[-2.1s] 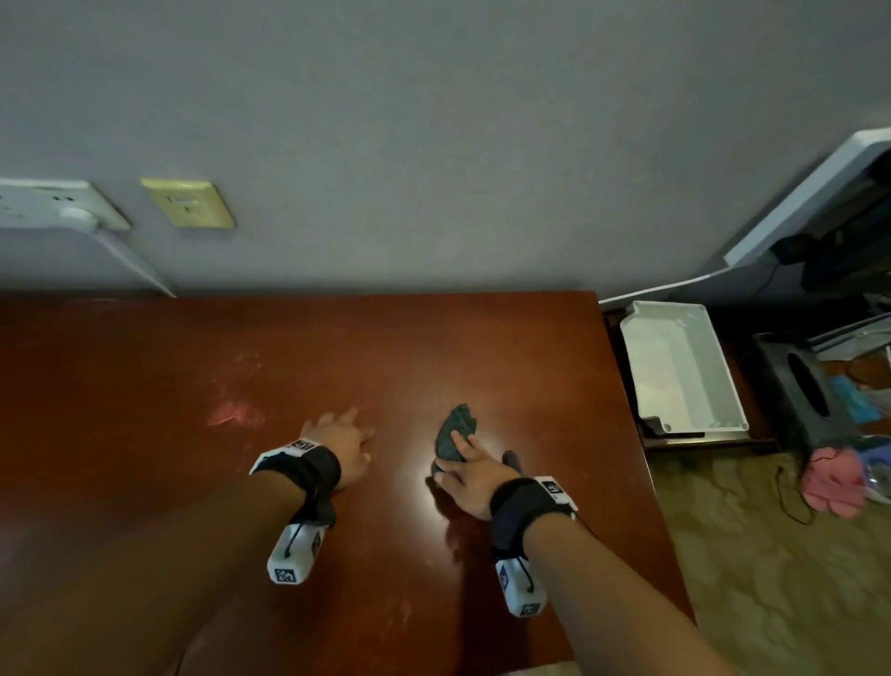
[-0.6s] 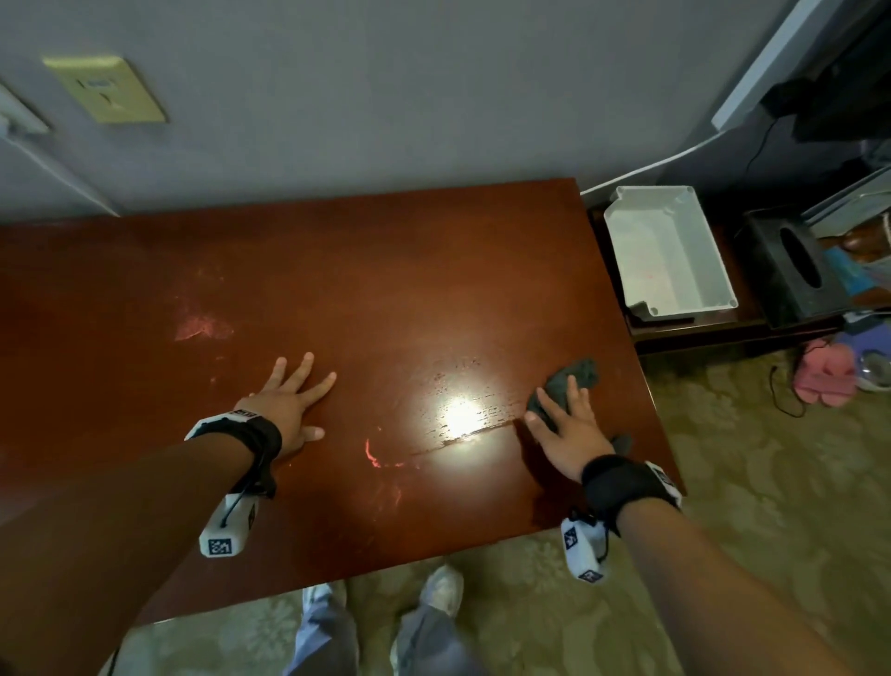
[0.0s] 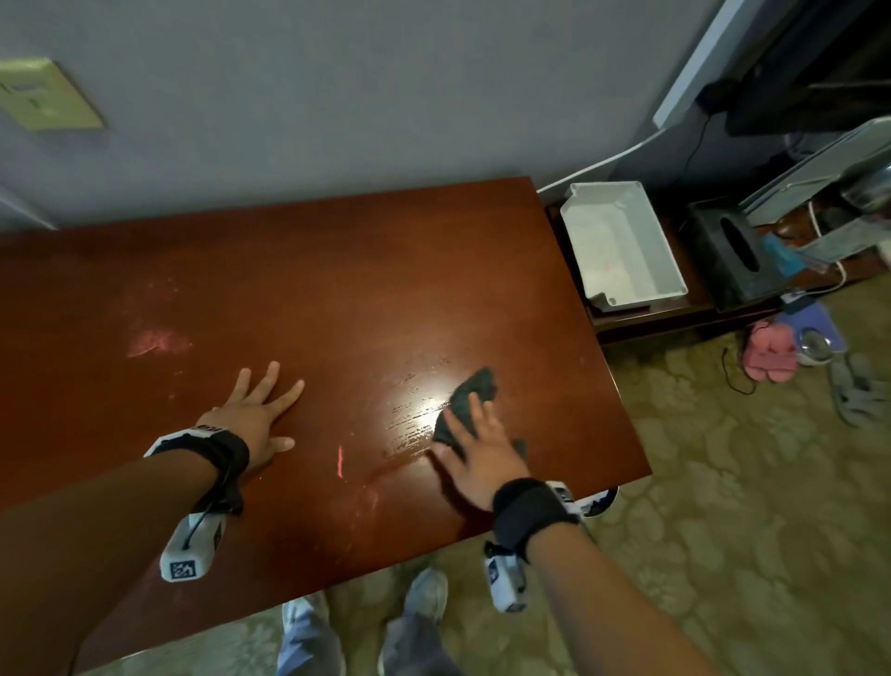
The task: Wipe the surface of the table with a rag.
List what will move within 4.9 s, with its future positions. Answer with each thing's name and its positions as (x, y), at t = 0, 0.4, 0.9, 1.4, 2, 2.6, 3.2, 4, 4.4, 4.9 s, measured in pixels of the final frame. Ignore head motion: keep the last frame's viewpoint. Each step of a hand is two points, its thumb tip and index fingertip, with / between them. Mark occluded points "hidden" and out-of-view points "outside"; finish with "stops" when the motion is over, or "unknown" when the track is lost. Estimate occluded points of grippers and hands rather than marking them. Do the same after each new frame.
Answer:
dark green rag: (466, 404) (575, 382) (473, 363) (559, 380) (485, 418) (502, 456) (577, 429) (287, 503) (454, 422) (345, 452)
right hand: (436, 443)/(446, 410) (530, 391)/(552, 374) (448, 397)/(453, 369) (518, 394)/(537, 374) (459, 456)/(464, 426) (473, 491)/(478, 458) (579, 479)/(557, 436) (302, 535)/(260, 490) (479, 465)/(454, 408) (376, 495)/(330, 435)

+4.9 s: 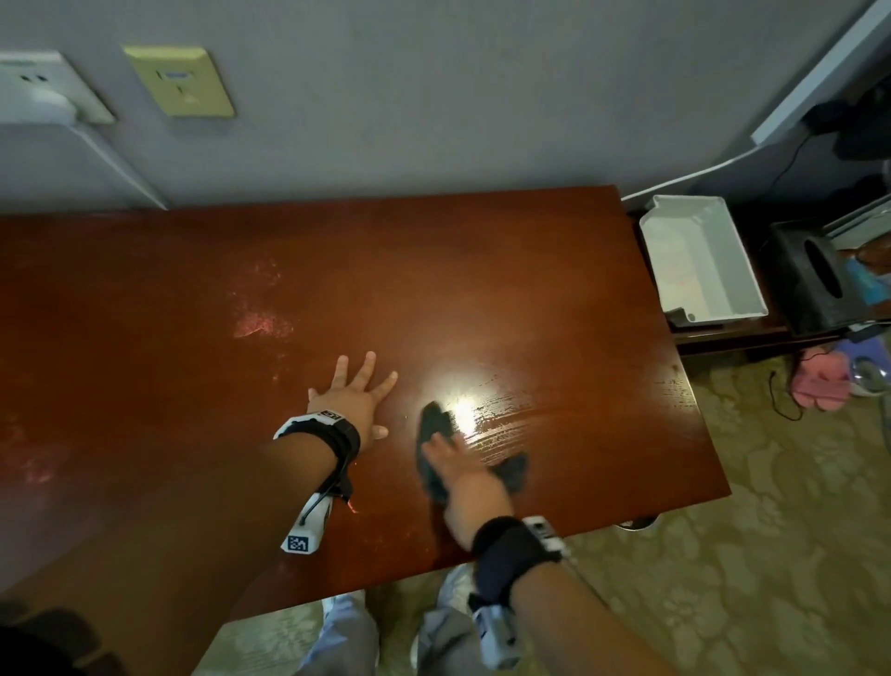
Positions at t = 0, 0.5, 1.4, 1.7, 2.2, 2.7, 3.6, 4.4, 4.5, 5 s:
dark green rag: (439, 446) (445, 459) (276, 500) (237, 535) (458, 454) (217, 555) (167, 476) (350, 389) (294, 406) (203, 445)
left hand: (380, 432)/(395, 377) (251, 462)/(268, 416) (97, 596)/(109, 486) (97, 595)/(109, 486) (97, 597)/(111, 487) (96, 597)/(110, 486) (96, 594)/(109, 483) stops
right hand: (467, 491)/(424, 428) (474, 506)/(440, 446) (266, 550)/(262, 489) (265, 567)/(230, 516) (470, 488)/(461, 440) (252, 597)/(207, 534) (203, 514)/(155, 464) (356, 433)/(349, 378) (308, 446)/(289, 391) (245, 474)/(194, 433)

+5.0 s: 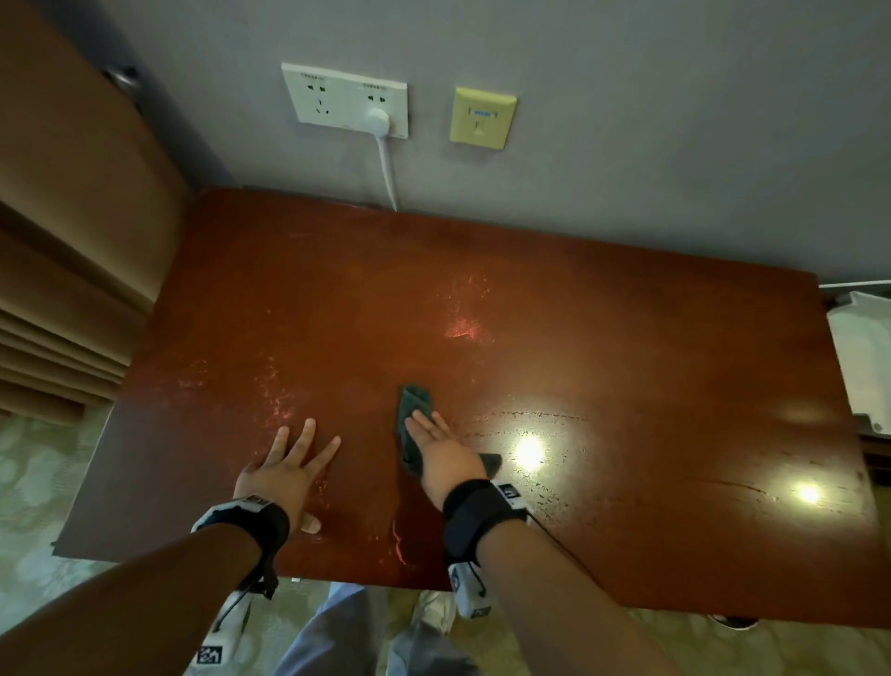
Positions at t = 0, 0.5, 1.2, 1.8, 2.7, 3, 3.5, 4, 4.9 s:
dark green rag: (414, 425) (620, 418) (401, 367) (635, 372) (526, 311) (606, 318) (374, 295) (585, 291) (378, 273)
left hand: (313, 525)/(338, 432) (323, 456)/(348, 403) (357, 437)/(374, 359) stops
right hand: (444, 461)/(407, 412) (633, 456)/(625, 408) (419, 404)/(398, 356) (631, 405)/(639, 365) (548, 340)/(528, 303) (605, 348)/(607, 311) (393, 318)/(369, 290) (598, 312)/(584, 292) (396, 299)/(373, 265)

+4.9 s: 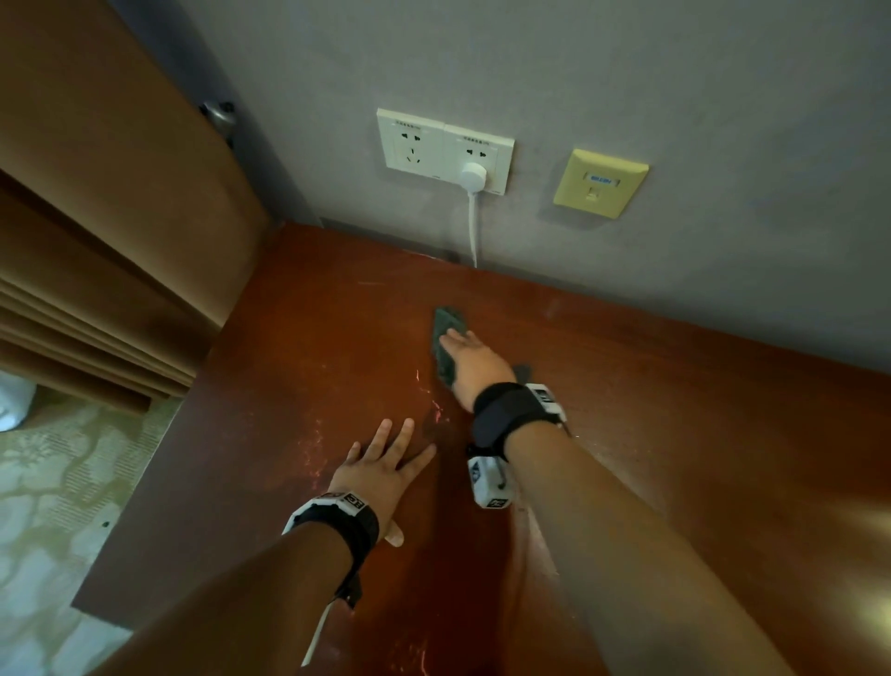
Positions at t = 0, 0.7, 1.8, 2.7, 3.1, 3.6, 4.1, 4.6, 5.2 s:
dark green rag: (447, 340) (546, 300) (521, 324) (436, 282) (473, 268) (308, 244) (449, 260) (263, 235) (421, 252)
left hand: (393, 539)/(431, 443) (393, 539)/(434, 443) (268, 390)/(295, 315) (220, 406)/(275, 325) (224, 408)/(276, 326) (222, 408)/(275, 326) (223, 408)/(276, 326) (226, 406)/(265, 339) (222, 410)/(276, 326)
right hand: (463, 373)/(442, 329) (542, 333)/(540, 296) (524, 360)/(523, 313) (441, 312)/(439, 274) (461, 296)/(474, 264) (320, 267)/(310, 239) (446, 283)/(456, 251) (247, 248)/(255, 237) (426, 282)/(429, 244)

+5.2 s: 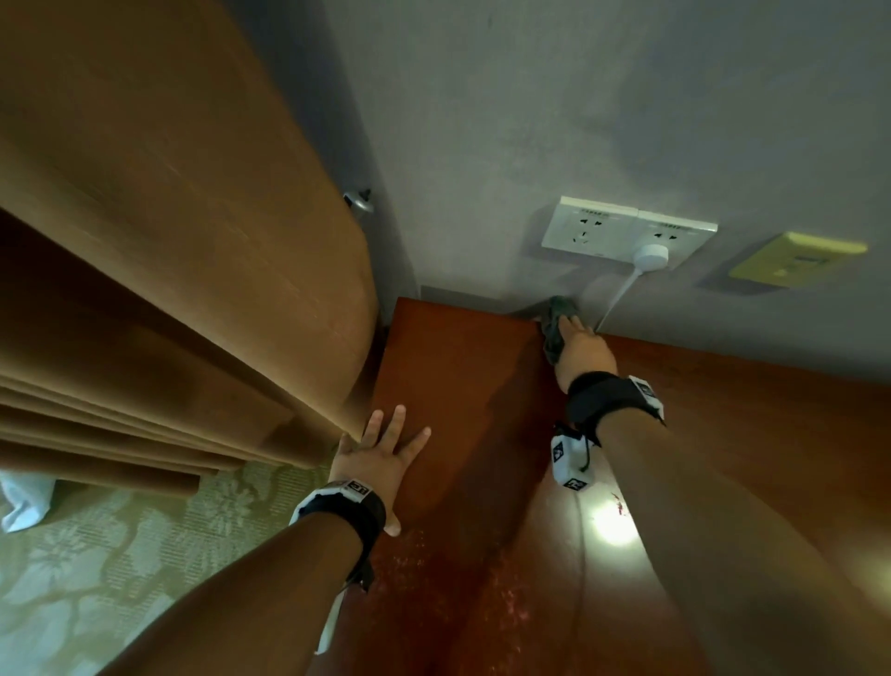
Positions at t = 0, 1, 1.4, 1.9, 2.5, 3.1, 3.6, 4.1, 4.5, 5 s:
dark green rag: (558, 325) (670, 379) (602, 395) (495, 417) (673, 445) (477, 477) (700, 439) (522, 550) (620, 496) (668, 468)
right hand: (572, 357)/(564, 314) (685, 416)/(677, 376) (631, 429)/(612, 381) (532, 433)/(499, 405) (709, 493)/(675, 433) (519, 505)/(476, 468) (752, 481)/(705, 431) (569, 598)/(519, 535) (679, 550)/(624, 481) (697, 525)/(673, 458)

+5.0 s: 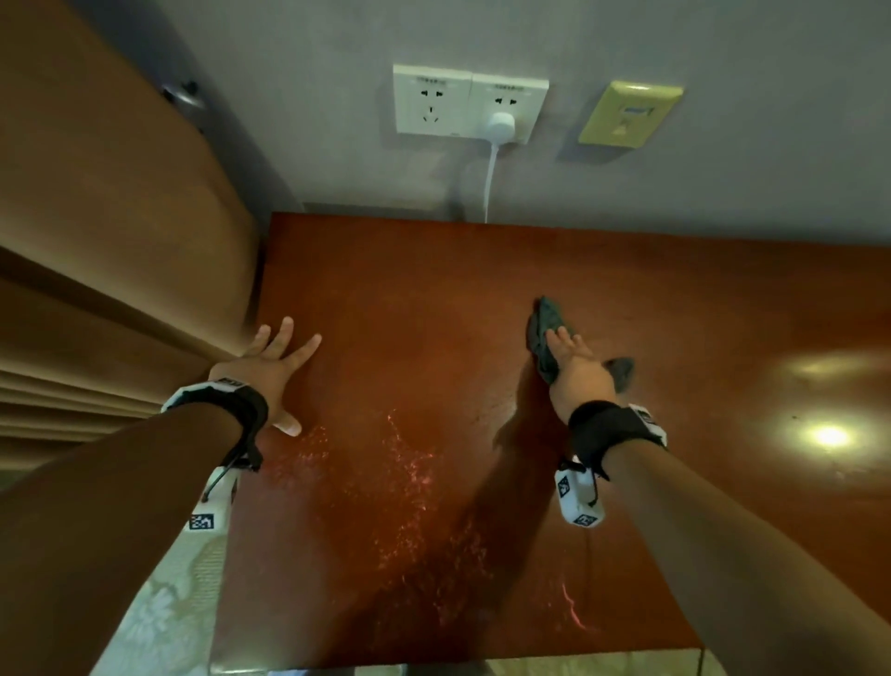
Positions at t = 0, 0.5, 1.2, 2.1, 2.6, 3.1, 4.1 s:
dark green rag: (546, 336) (320, 455) (507, 360) (303, 432) (476, 358) (258, 470) (310, 485)
left hand: (292, 434)/(316, 333) (287, 434)/(315, 334) (290, 432)/(315, 335) (250, 638)/(250, 505) (243, 641)/(244, 507) stops
right hand: (571, 379)/(550, 326) (345, 490)/(319, 443) (528, 405)/(509, 355) (369, 445)/(296, 423) (507, 399)/(480, 351) (313, 487)/(256, 454) (353, 523)/(310, 472)

